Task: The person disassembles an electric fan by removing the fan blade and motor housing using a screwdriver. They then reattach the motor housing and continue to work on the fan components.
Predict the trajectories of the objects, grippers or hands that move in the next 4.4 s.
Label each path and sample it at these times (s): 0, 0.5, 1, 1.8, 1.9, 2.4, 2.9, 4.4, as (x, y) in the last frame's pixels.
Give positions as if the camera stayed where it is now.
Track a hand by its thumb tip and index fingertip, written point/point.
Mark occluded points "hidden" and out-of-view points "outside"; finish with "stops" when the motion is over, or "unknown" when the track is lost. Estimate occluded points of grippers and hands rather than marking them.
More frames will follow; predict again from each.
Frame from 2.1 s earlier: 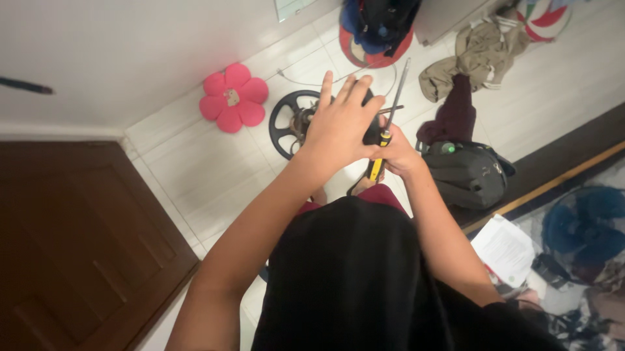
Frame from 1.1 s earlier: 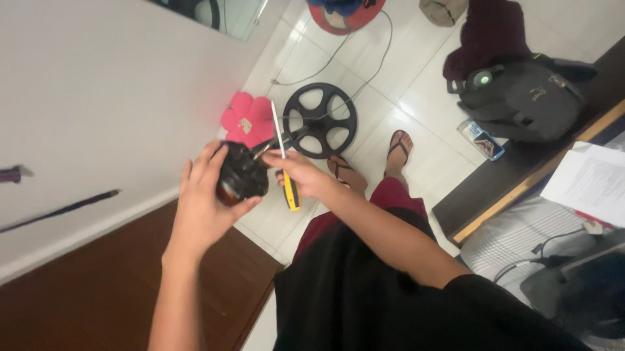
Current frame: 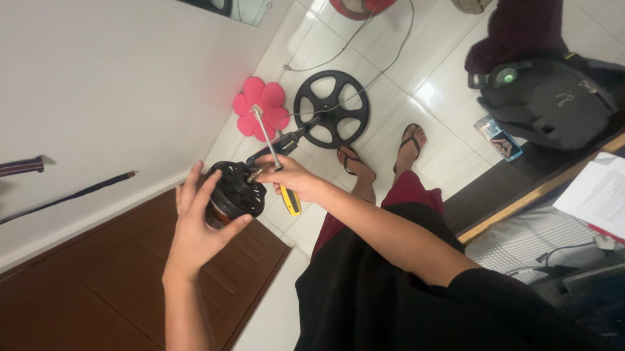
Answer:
yellow and black screwdriver: (277, 168) (281, 179) (285, 169) (290, 143) (294, 143) (301, 143) (445, 181) (514, 194)
stand fan with motor and black spoked base: (237, 192) (235, 212) (246, 175) (313, 145) (319, 140) (338, 118) (334, 104) (334, 104)
left hand: (248, 220)/(219, 173) (245, 228)/(227, 185) (241, 215)/(215, 172) (231, 206)/(211, 187) (231, 205)/(211, 186) (235, 203)/(210, 184) (172, 248)/(182, 238) (551, 188)/(529, 187)
right hand: (258, 178)/(255, 166) (264, 187)/(255, 176) (268, 186)/(257, 161) (282, 175)/(266, 154) (285, 172)/(268, 152) (293, 169)/(280, 138) (448, 165)/(432, 162) outside

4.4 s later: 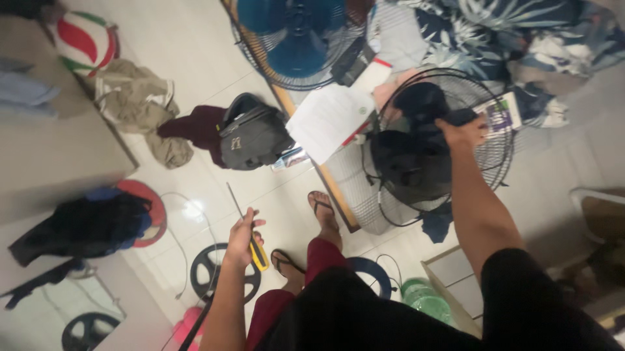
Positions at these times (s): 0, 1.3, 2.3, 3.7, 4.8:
yellow and black screwdriver: (249, 234) outside outside outside outside
stand fan with motor and black spoked base: (215, 273) (215, 273) (215, 273) (168, 282) (166, 283)
dark blue motor housing: (459, 120) outside outside outside outside
left hand: (249, 210)/(258, 213) outside outside outside outside
right hand: (435, 117)/(489, 110) outside outside outside outside

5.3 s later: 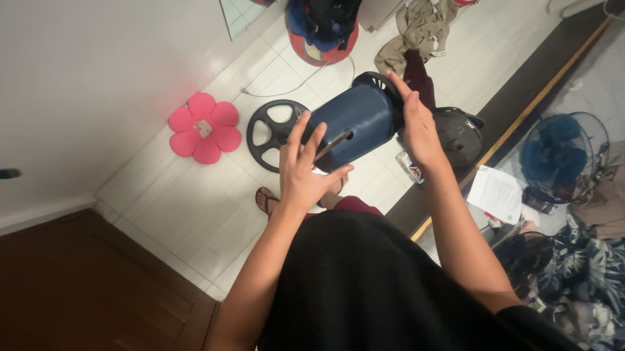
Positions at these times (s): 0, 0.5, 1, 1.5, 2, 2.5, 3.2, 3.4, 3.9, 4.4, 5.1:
yellow and black screwdriver: (318, 159) (312, 166) (300, 171) (319, 169) (317, 169) (322, 165) (314, 172) (320, 166) (317, 156) (244, 150) (302, 85)
dark blue motor housing: (352, 127) (346, 128) (335, 130) (352, 129) (348, 128) (351, 125) (349, 126) (352, 124) (354, 120) (348, 123) (348, 123)
left hand: (350, 170)/(321, 124) (344, 168)/(318, 132) (340, 168)/(302, 130) (353, 168)/(324, 131) (349, 167)/(321, 130) (359, 164)/(324, 126) (352, 164)/(319, 131) (357, 167)/(324, 128) (357, 173)/(314, 113) (263, 136)/(265, 132) (342, 57)/(340, 65)
right hand: (415, 91)/(389, 76) (418, 91)/(389, 76) (417, 90)/(388, 76) (422, 91)/(386, 78) (423, 90)/(388, 76) (420, 92)/(385, 78) (417, 93)/(387, 77) (415, 93)/(388, 76) (413, 98)/(396, 74) (413, 139)/(409, 133) (361, 154)/(343, 157)

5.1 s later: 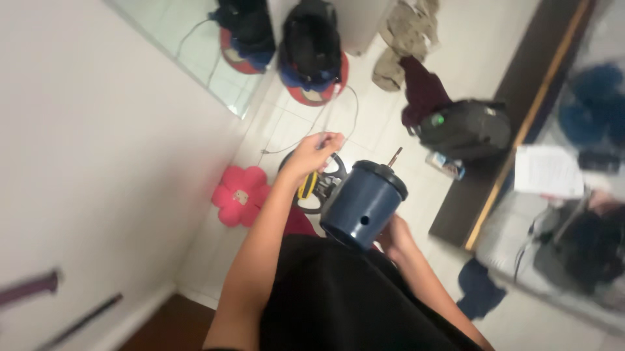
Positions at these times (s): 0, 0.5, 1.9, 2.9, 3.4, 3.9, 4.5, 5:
yellow and black screwdriver: (312, 174) (338, 173) (357, 184) (353, 184) (327, 172) (318, 183) (330, 174) (339, 178)
stand fan with motor and black spoked base: (381, 176) (364, 177) (366, 177) (359, 176) (360, 168) (363, 170) (371, 177) (379, 171)
dark blue motor housing: (361, 207) (345, 213) (351, 218) (343, 217) (341, 209) (338, 210) (340, 213) (344, 209)
left hand: (339, 141)/(339, 142) (358, 160)/(370, 172) (368, 183)/(372, 205) (364, 183)/(360, 205) (341, 191)/(360, 169) (301, 223)/(349, 168) (322, 207)/(349, 169) (322, 216)/(360, 169)
right hand: (386, 206)/(371, 209) (342, 237)/(388, 231) (342, 237)/(392, 238) (333, 218)/(402, 202) (332, 210)/(397, 201) (373, 216)/(387, 198) (378, 214)/(382, 201) (351, 222)/(379, 191)

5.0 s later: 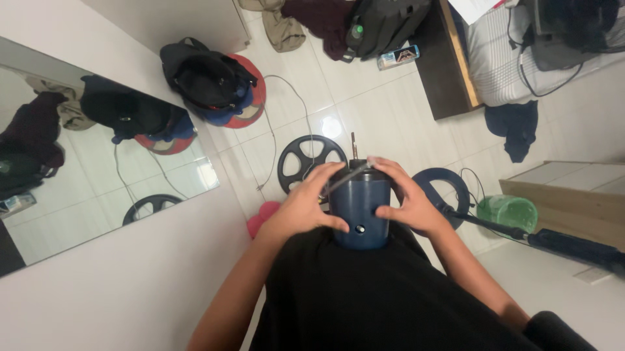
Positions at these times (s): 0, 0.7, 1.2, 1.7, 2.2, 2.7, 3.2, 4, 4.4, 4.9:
yellow and black screwdriver: (332, 189) (328, 186) (321, 192) (321, 202) (323, 200) (327, 233) (326, 224) (361, 261) (356, 271) (353, 274)
stand fan with motor and black spoked base: (357, 174) (361, 173) (358, 179) (354, 182) (355, 176) (348, 179) (360, 177) (357, 180) (353, 186) (352, 193)
dark blue motor housing: (359, 213) (362, 212) (360, 219) (362, 222) (364, 216) (369, 214) (380, 206) (377, 210) (375, 221) (376, 226)
left hand: (348, 231)/(341, 165) (353, 233)/(347, 167) (349, 206)/(339, 169) (346, 204)/(336, 177) (346, 193)/(336, 171) (355, 226)/(330, 201) (357, 232)/(329, 200) (371, 260)/(338, 242) (368, 272)/(364, 258) (368, 279)/(364, 262)
right hand: (374, 215)/(371, 167) (371, 220)/(375, 169) (380, 206)/(376, 166) (372, 194)/(369, 165) (377, 183)/(369, 158) (377, 178)/(352, 160) (396, 172)/(363, 152) (380, 143)/(313, 159) (385, 169)/(326, 183) (385, 173)/(320, 176)

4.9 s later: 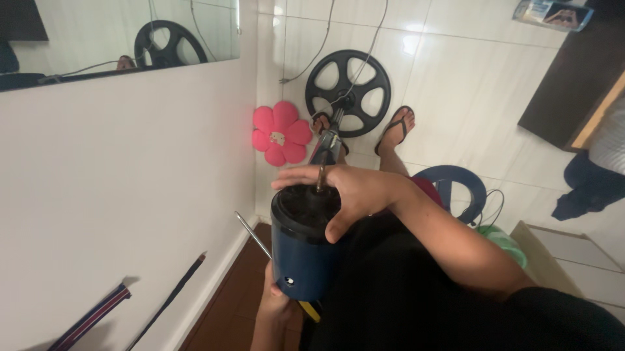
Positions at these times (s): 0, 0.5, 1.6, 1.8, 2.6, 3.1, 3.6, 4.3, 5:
yellow and black screwdriver: (273, 263) (269, 263) (304, 268) (311, 257) (250, 281) outside outside outside outside
stand fan with motor and black spoked base: (311, 206) (307, 213) (341, 194) (350, 190) (338, 175) (338, 175) (338, 175) hidden hidden
dark blue motor housing: (305, 261) (300, 266) (326, 257) (333, 254) (324, 244) (324, 244) (324, 244) hidden hidden
left hand: (274, 288)/(299, 250) (287, 269)/(295, 252) (301, 274)/(313, 220) (325, 260)/(319, 217) (232, 281)/(250, 241) outside/(368, 333) outside outside outside
right hand: (331, 247)/(278, 174) (326, 255)/(276, 192) (354, 227)/(299, 155) (362, 235)/(306, 158) (479, 152)/(447, 138) (609, 162)/(598, 155) outside outside outside

